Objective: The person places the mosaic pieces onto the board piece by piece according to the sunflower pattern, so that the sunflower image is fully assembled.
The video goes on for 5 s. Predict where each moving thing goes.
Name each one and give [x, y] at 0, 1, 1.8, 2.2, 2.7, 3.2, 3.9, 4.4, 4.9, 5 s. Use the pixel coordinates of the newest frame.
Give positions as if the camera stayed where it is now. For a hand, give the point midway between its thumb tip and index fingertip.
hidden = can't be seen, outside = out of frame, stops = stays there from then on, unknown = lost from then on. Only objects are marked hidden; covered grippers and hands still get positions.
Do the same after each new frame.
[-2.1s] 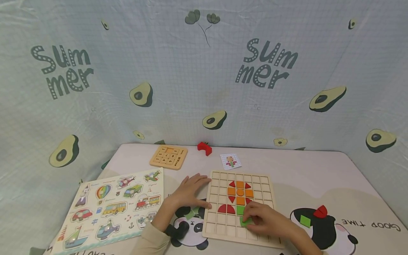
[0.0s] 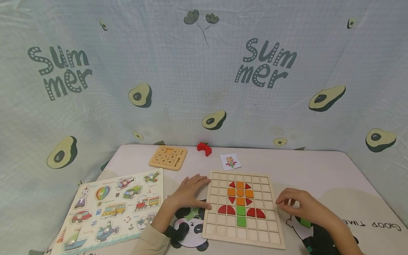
red quarter-circle mosaic tile: hidden [322, 211] [313, 207] [297, 206] [291, 206] [294, 207] [295, 205] [285, 203] [269, 212] [265, 214]
red quarter-circle mosaic tile: [319, 214] [319, 214] [310, 212] [295, 210] [291, 212] stops
right hand: [275, 206] [314, 205] [308, 208] [293, 207] [286, 205] [289, 207] [288, 206] [280, 204] [264, 213] [261, 215]

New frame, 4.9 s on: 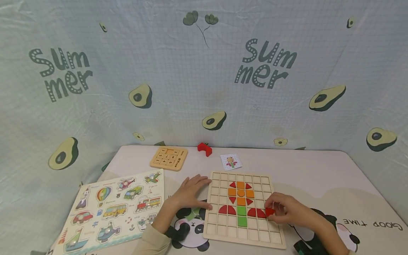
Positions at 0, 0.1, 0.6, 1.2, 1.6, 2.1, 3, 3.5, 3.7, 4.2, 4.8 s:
red quarter-circle mosaic tile: [270, 212] [266, 214] [254, 221] stops
red quarter-circle mosaic tile: [291, 213] [291, 213] [291, 213] [291, 213] hidden hidden [287, 210] [284, 210] [283, 209] [272, 207] [254, 217]
right hand: [264, 213] [261, 215] [249, 222] [250, 224] [257, 217] [271, 212] [281, 212] [280, 211] [279, 210] [268, 209] [250, 220]

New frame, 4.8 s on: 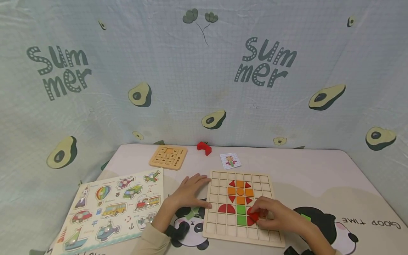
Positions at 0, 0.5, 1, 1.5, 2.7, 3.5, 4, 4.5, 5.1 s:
red quarter-circle mosaic tile: [253, 216] [244, 220] [234, 219] stops
green square mosaic tile: [306, 218] [306, 218] [306, 218] [306, 218] [306, 218] [306, 218] [304, 219] [302, 216] [291, 213]
right hand: [250, 218] [239, 223] [231, 224] [230, 223] [265, 208] [292, 214] [300, 220] [297, 218] [284, 214]

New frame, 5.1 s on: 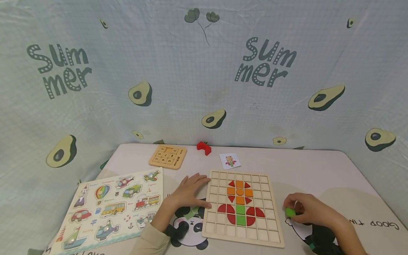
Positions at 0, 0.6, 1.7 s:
green square mosaic tile: [291, 212] [270, 214] [244, 230]
right hand: [284, 214] [263, 215] [241, 233]

